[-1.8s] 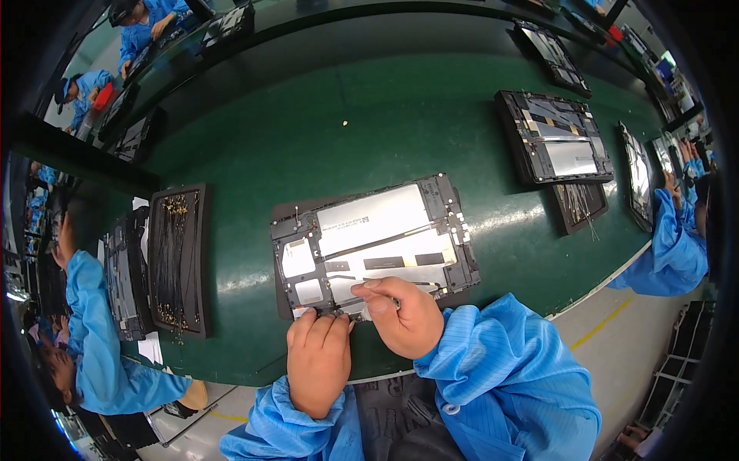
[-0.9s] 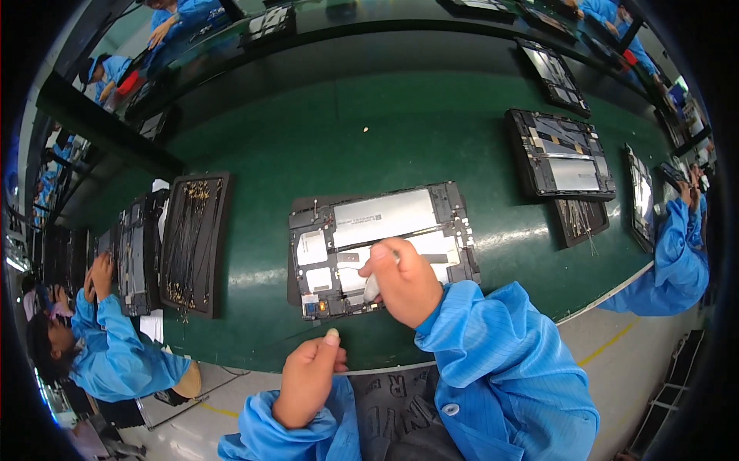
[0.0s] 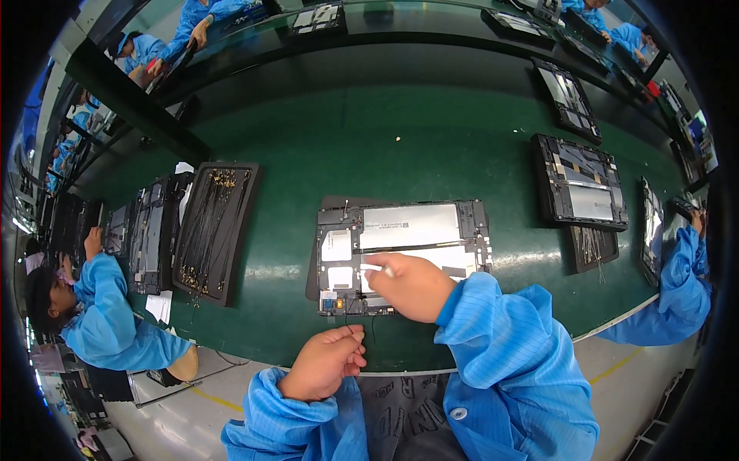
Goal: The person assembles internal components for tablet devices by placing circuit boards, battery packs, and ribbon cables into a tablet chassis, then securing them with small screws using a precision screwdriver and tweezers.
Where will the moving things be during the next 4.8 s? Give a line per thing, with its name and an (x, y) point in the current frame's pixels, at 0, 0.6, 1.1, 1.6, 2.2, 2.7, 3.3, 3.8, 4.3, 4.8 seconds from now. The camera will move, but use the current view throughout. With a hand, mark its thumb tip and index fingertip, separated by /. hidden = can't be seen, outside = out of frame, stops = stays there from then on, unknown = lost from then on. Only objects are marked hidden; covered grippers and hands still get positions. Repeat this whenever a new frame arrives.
white tape-wrapped hand tool: (372, 267) hidden hidden hidden hidden hidden hidden (487, 379) (479, 301) (463, 301)
thin black antenna cable: (372, 328) (353, 317) (381, 272) (410, 222) stops
thin white antenna cable: hidden hidden hidden hidden hidden (588, 261) (590, 269) (458, 388) (448, 303) (443, 305)
left hand: (359, 338)/(365, 335) (362, 332)/(369, 331) (326, 320)/(335, 332) (193, 310)/(203, 310) (284, 303)/(295, 315) (325, 293)/(322, 319) (378, 322)/(368, 310) (443, 391)/(459, 378) (420, 321)/(426, 307) (419, 323)/(427, 310)
right hand: (372, 267)/(370, 257) (352, 299)/(358, 273) (395, 248)/(393, 247) (497, 245)/(495, 242) (585, 265)/(592, 263) (593, 282)/(592, 279) (594, 290)/(591, 291) (471, 393)/(460, 393) (492, 289)/(490, 272) (464, 297)/(466, 285)

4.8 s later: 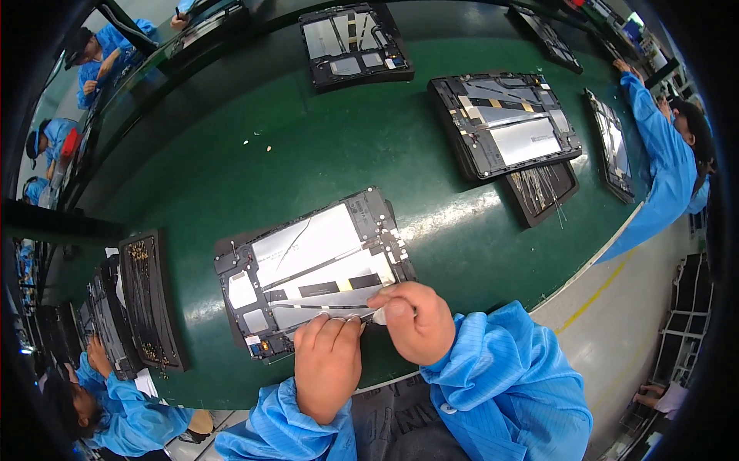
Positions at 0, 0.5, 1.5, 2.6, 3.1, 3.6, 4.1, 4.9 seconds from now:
open tablet chassis on foam pad: (314, 274) (91, 171) stops
open tablet chassis on foam pad: (354, 44) (354, 44) (284, 52) (306, 308) (320, 273) (320, 273) (320, 273) (332, 255)
white tape-wrapped hand tool: (380, 316) (455, 264) (338, 121) (340, 385) (319, 361) (290, 323) (374, 377) (329, 319)
thin black antenna cable: hidden hidden hidden hidden (145, 280) (190, 310) (246, 367) (237, 348)
left hand: (354, 338)/(355, 324) (235, 320)/(216, 308) (220, 289)/(221, 283) (233, 288)/(247, 281) (148, 299)/(151, 302) (181, 345)/(170, 341) (325, 365)/(318, 356) (316, 338)/(312, 327)
right hand: (379, 311)/(380, 295) (433, 257)/(427, 247) (332, 68)/(338, 88) (324, 401)/(326, 382) (320, 386)/(327, 381) (262, 342)/(270, 322) (328, 355)/(325, 355) (337, 307)/(332, 287)

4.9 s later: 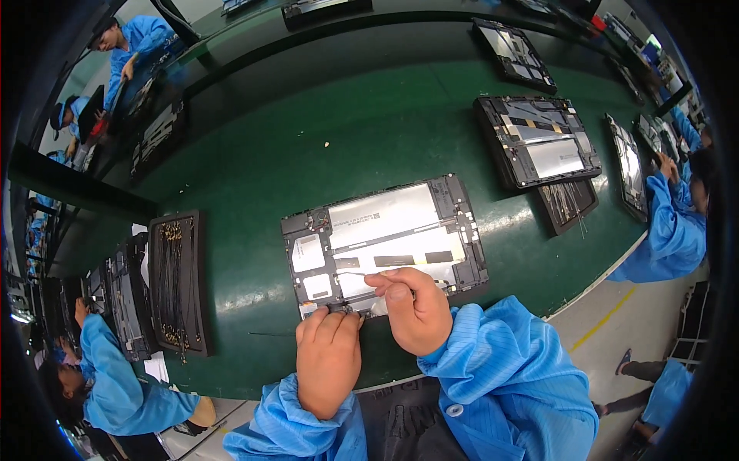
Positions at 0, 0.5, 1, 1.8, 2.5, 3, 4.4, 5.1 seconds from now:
white tape-wrapped hand tool: (382, 304) (375, 307) (375, 292) (353, 275) (410, 336) (451, 376) hidden (494, 282)
thin black antenna cable: (275, 334) (273, 330) (284, 335) (352, 314) hidden hidden hidden hidden
thin white antenna cable: hidden hidden hidden hidden (573, 230) (413, 329) (413, 296) hidden
left hand: (358, 329)/(355, 317) (354, 330)/(354, 318) (319, 340)/(333, 346) (353, 335)/(360, 328) (313, 318)/(337, 327) (411, 393)/(419, 374) (405, 318)/(409, 302) (269, 295)/(271, 299)
right hand: (392, 293)/(387, 274) (379, 299)/(376, 290) (371, 259)/(368, 260) (350, 270)/(349, 265) (571, 247)/(565, 249) (443, 387)/(431, 386) (436, 285)/(438, 276) (483, 273)/(476, 269)

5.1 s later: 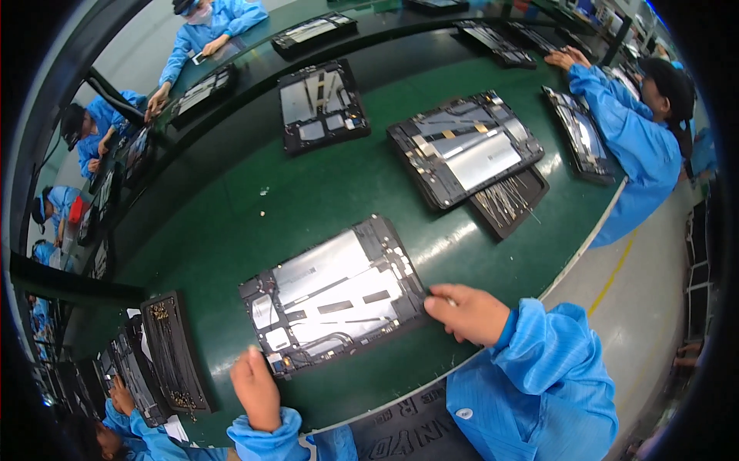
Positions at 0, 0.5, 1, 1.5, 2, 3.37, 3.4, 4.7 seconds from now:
open tablet chassis on foam pad: (333, 295) (242, 221) (112, 254) stops
open tablet chassis on foam pad: (322, 104) (322, 104) (303, 112) (277, 158) (329, 303) (337, 302) (337, 302) (328, 296)
white tape-wrapped hand tool: (448, 302) (349, 265) (341, 164) (313, 243) hidden (339, 352) (345, 357) (322, 348)
left hand: (248, 350)/(253, 353) (231, 336)/(239, 333) (240, 335)/(252, 352) (236, 329)/(249, 347) (261, 360)/(253, 336) (271, 387)/(269, 381) (274, 390)/(272, 383) (317, 369)/(312, 362)
right hand: (430, 298)/(431, 292) (283, 222)/(314, 249) (341, 111)/(348, 134) (297, 191)/(296, 208) (325, 429)/(332, 423) (326, 368)/(328, 356) (331, 371)/(332, 361) (324, 332)/(321, 311)

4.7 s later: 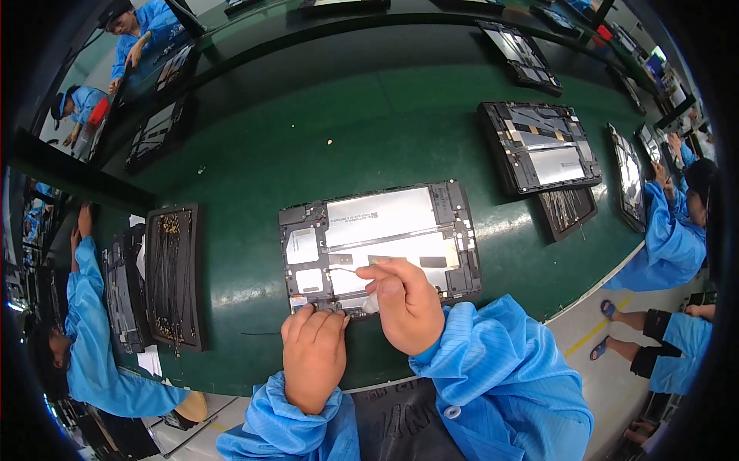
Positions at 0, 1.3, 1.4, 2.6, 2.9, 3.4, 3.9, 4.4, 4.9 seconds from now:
open tablet chassis on foam pad: (379, 248) (378, 249) (378, 249) (378, 249) (378, 249) (378, 249) (378, 249) (397, 247) (417, 239)
white tape-wrapped hand tool: (372, 302) (368, 289) (370, 292) (441, 345) (457, 356) (466, 350) (461, 341) (456, 293) (446, 288)
thin black antenna cable: (263, 334) (329, 339) (328, 333) (340, 221) stops
thin white antenna cable: hidden hidden hidden (586, 213) (424, 367) (422, 360) (429, 357) (427, 298) (420, 296)
left hand: (342, 327)/(340, 317) (336, 360)/(334, 347) (339, 355)/(338, 342) (318, 334)/(327, 333) (398, 375)/(408, 357) (391, 370)/(397, 357) (416, 357)/(422, 344) (405, 313)/(407, 305) (400, 311)/(403, 303)
right hand: (383, 284)/(379, 261) (369, 240)/(359, 239) (365, 240)/(355, 241) (594, 230)/(591, 229) (449, 361)/(443, 359) (446, 364)/(440, 363) (443, 354)/(439, 356) (471, 280)/(468, 262) (460, 276)/(455, 263)

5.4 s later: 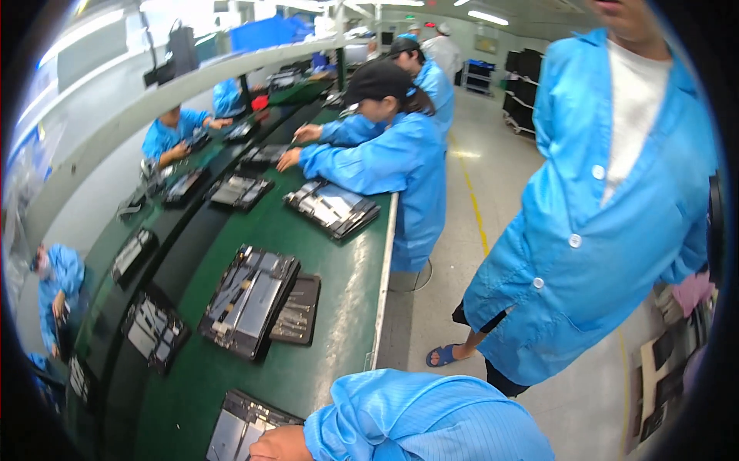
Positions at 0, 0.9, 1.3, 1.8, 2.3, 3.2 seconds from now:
open tablet chassis on foam pad: (252, 429) (252, 429) (212, 447) (189, 456) (129, 450) (122, 447)
open tablet chassis on foam pad: (155, 331) (155, 331) (155, 331) (155, 331) (155, 331) (125, 336)
right hand: outside/(255, 456) (251, 424)/(252, 422) (265, 400)/(263, 396) (256, 413)/(265, 408) (331, 395)/(320, 391) (332, 405)/(313, 401)

